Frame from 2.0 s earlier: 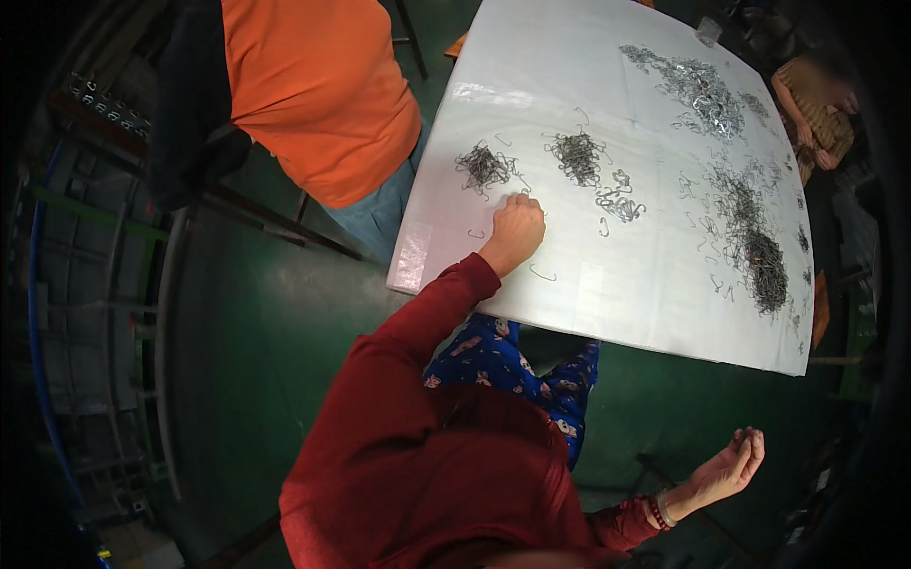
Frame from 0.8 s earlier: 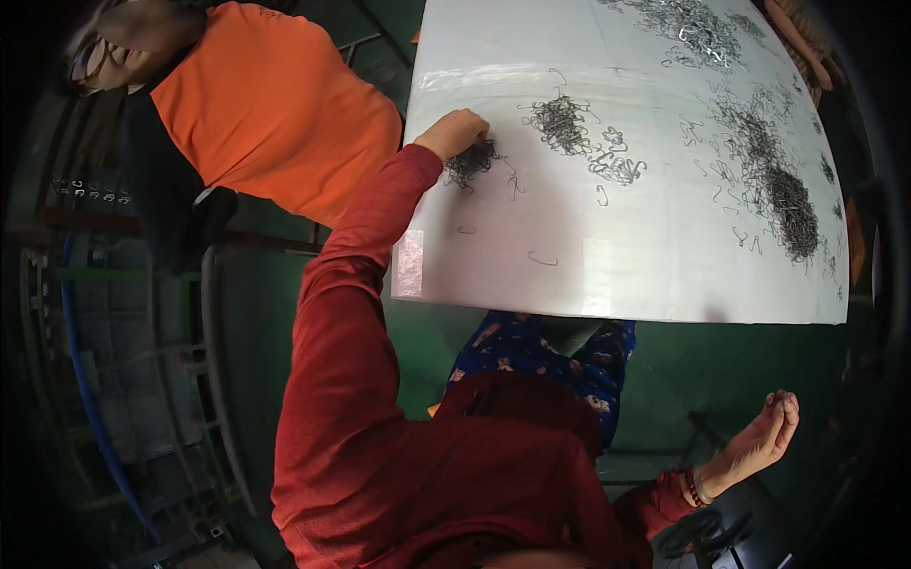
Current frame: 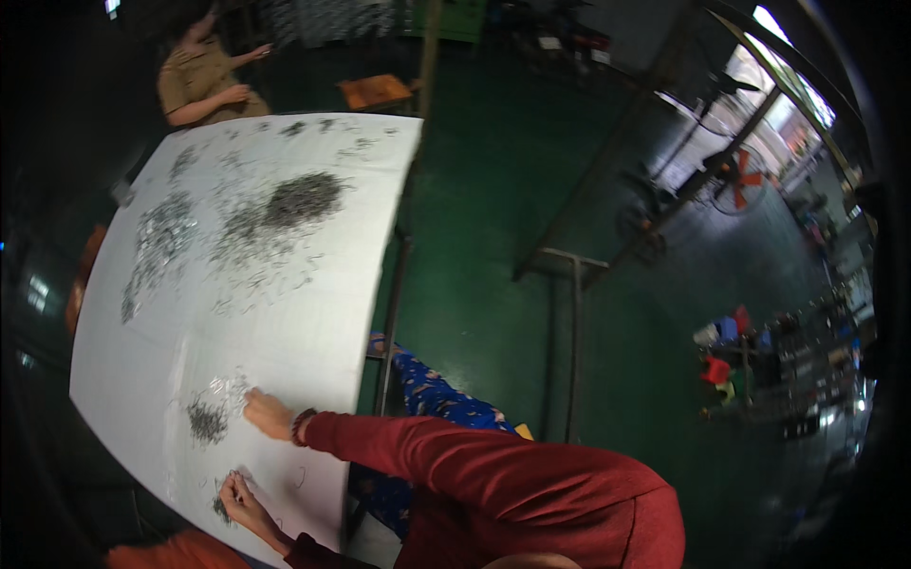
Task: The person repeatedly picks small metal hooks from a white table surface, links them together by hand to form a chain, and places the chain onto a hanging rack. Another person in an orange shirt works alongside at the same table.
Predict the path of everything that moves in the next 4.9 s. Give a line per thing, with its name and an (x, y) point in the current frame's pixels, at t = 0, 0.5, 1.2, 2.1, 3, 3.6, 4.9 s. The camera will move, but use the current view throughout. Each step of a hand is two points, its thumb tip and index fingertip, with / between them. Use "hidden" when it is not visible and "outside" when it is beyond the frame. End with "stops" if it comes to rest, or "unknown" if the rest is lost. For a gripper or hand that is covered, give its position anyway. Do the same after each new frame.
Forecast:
chain of linked metal hooks: hidden (303, 404) (318, 427) (286, 422) (285, 429) (321, 402) (364, 408)
small silver hook: (245, 397) (302, 389) hidden hidden hidden hidden hidden
left hand: (232, 476)/(232, 476) (290, 429)/(292, 424) (307, 441)/(305, 438) (294, 430)/(289, 424) (245, 473)/(245, 477) (260, 531)/(260, 534) (360, 423)/(357, 417)
right hand: (259, 420)/(259, 418) (319, 395)/(312, 395) (312, 406)/(315, 420) (289, 410)/(267, 416) (276, 414)/(270, 409) (315, 380)/(307, 374) (369, 402)/(363, 397)

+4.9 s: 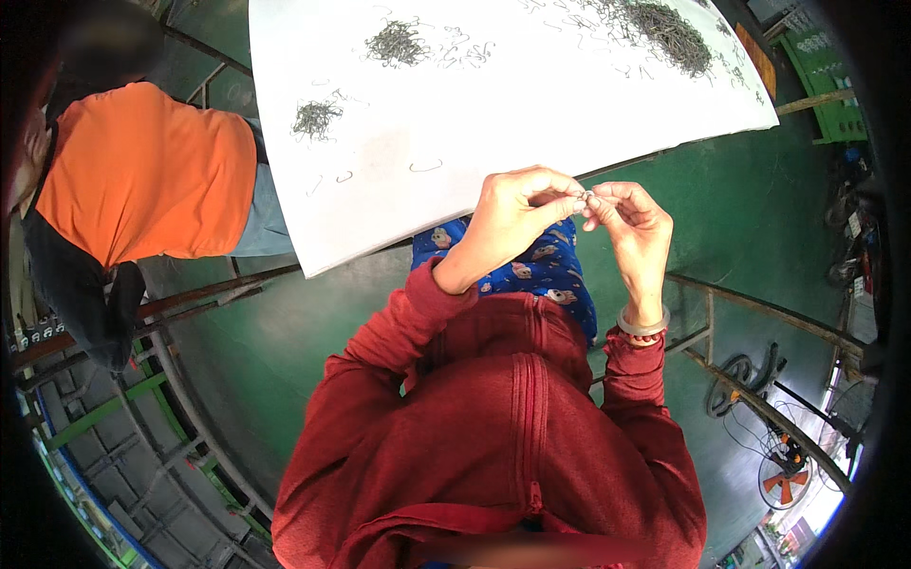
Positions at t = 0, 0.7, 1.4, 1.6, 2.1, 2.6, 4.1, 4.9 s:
chain of linked metal hooks: (587, 198) (580, 193) (561, 223) (562, 228) (579, 230) (585, 236) (608, 219) (596, 200)
small silver hook: hidden hidden (493, 64) (504, 73) (519, 76) (586, 118) hidden hidden
left hand: (571, 202)/(576, 195) (572, 200)/(569, 191) (554, 228)/(557, 220) (555, 235)/(558, 225) (572, 236)/(576, 227) (580, 239)/(584, 228) (378, 104)/(380, 103) (595, 196)/(591, 185)
right hand: (592, 200)/(593, 190) (602, 145)/(595, 128) (501, 71)/(493, 68) (508, 72)/(502, 69) (524, 83)/(520, 79) (590, 127)/(587, 132) (619, 226)/(618, 224) (593, 218)/(594, 215)

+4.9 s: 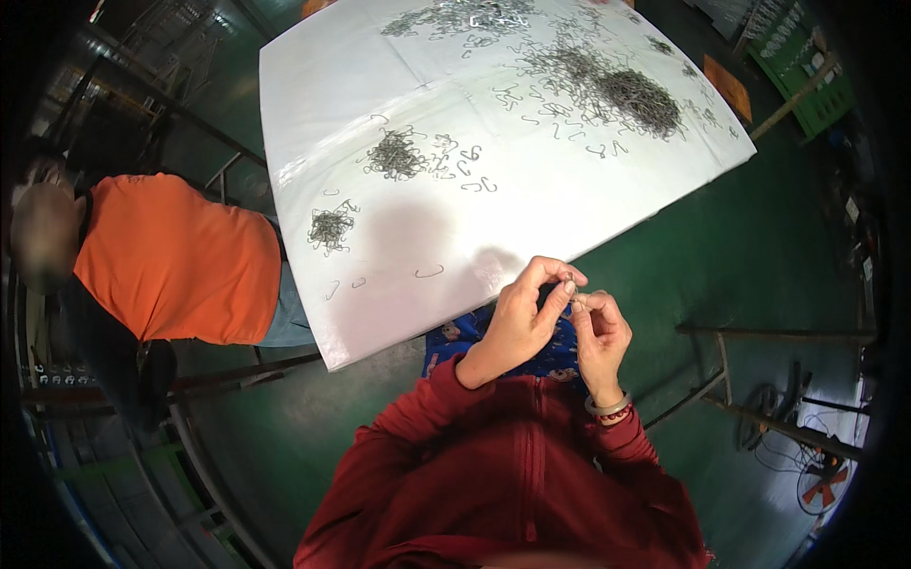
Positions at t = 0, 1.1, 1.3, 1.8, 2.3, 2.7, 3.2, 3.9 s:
chain of linked metal hooks: (572, 289) (565, 322) (573, 299) (578, 286) (587, 291) (592, 308) (606, 308) (608, 317)
small silver hook: (470, 186) (560, 240) (588, 309) hidden hidden hidden hidden hidden
left hand: (569, 287)/(565, 278) (558, 323)/(558, 316) (562, 301)/(563, 295) (570, 291)/(572, 280) (541, 278)/(540, 245) (396, 166)/(397, 162) (342, 223)/(332, 203) (346, 204)/(347, 201)
right hand: (573, 304)/(574, 301) (564, 251)/(560, 243) (596, 311)/(590, 300) (587, 297)/(612, 286) (604, 296)/(638, 291) (632, 302)/(663, 295) (650, 307)/(678, 299) (657, 309)/(683, 296)

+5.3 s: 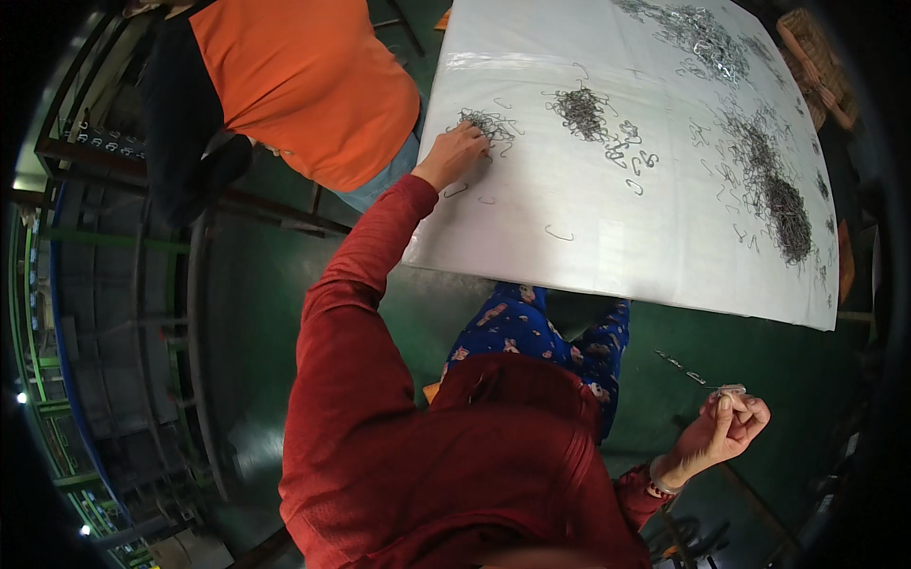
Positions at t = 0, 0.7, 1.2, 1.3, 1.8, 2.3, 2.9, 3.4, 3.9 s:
chain of linked metal hooks: (697, 378) (699, 351) (687, 360) (683, 366) (661, 377) (668, 353) (679, 346) (655, 350) (654, 344)
small silver hook: (633, 186) (633, 186) (633, 186) (633, 186) (635, 176) (702, 338) hidden hidden hidden
left hand: (481, 153)/(482, 152) (691, 349)/(697, 345) (676, 351)/(679, 348) (672, 363)/(676, 359) (655, 376)/(663, 373) (660, 352)/(665, 348) (657, 349)/(667, 328) (495, 135)/(494, 134) (516, 117)/(513, 118)
right hand: (725, 400)/(746, 400) (693, 357)/(712, 363) (695, 365)/(713, 352) (710, 347)/(715, 332) (643, 193)/(640, 178) (697, 341)/(696, 339) (685, 356)/(711, 358) (681, 365)/(709, 368) (679, 360)/(711, 358)

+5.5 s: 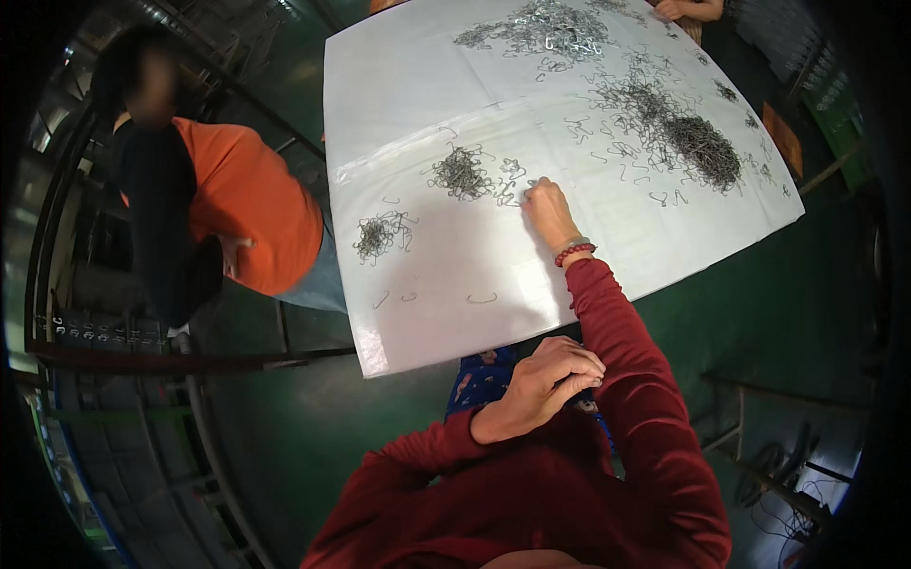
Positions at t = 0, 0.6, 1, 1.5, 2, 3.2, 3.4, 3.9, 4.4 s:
chain of linked metal hooks: (599, 376) (607, 343) (620, 338) (592, 356) (601, 355) (604, 340) (608, 343) (602, 357) (602, 360)
left hand: (594, 378)/(593, 376) (600, 347)/(602, 337) (614, 348)/(613, 337) (419, 238)/(415, 237) (411, 246)/(410, 240) (592, 341)/(597, 335) (592, 345)/(595, 340) (593, 358)/(596, 353) (594, 361)/(597, 354)
right hand: (527, 197)/(528, 197) (636, 330)/(637, 309) (633, 330)/(636, 330) (633, 347)/(624, 334) (631, 346)/(634, 343) (605, 349)/(610, 337) (626, 309)/(630, 291) (560, 180)/(551, 177) (619, 276)/(615, 273)

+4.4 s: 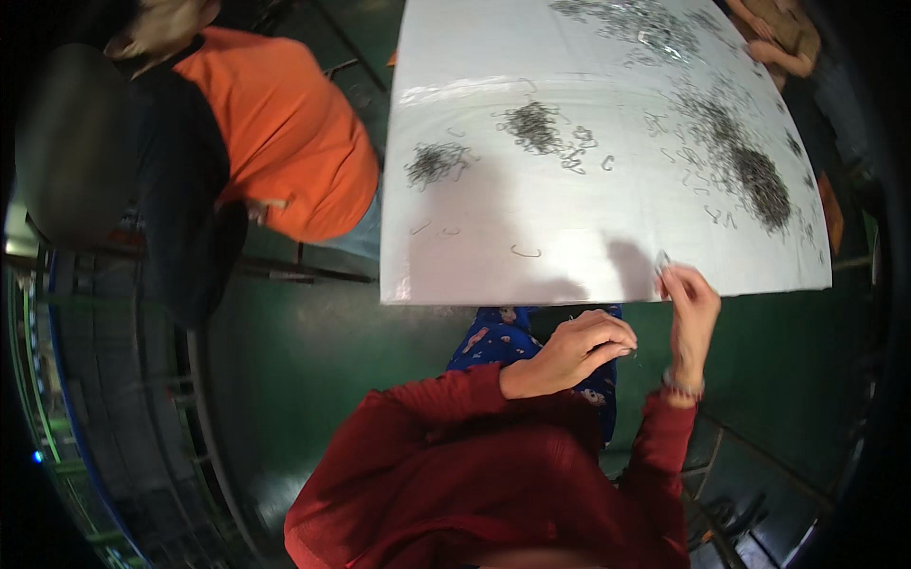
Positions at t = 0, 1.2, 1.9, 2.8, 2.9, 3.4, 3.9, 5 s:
chain of linked metal hooks: (631, 351) (628, 350) (625, 344) (641, 361) (640, 367) (646, 359) (667, 344) (634, 336)
small silver hook: (608, 162) (608, 162) (608, 162) (608, 162) (608, 162) (631, 173) (673, 342) hidden
left hand: (623, 350)/(628, 344) (441, 143)/(439, 142) (594, 273)/(597, 269) (632, 356)/(636, 355) (633, 361)/(637, 359) (638, 359)/(642, 354) (659, 343)/(661, 333) (447, 139)/(443, 136)
right hand: (664, 275)/(661, 272) (643, 356)/(644, 357) (640, 355)/(640, 356) (664, 238)/(660, 221) (636, 181)/(627, 168) (635, 181)/(632, 178) (682, 349)/(689, 349) (693, 341)/(692, 323)

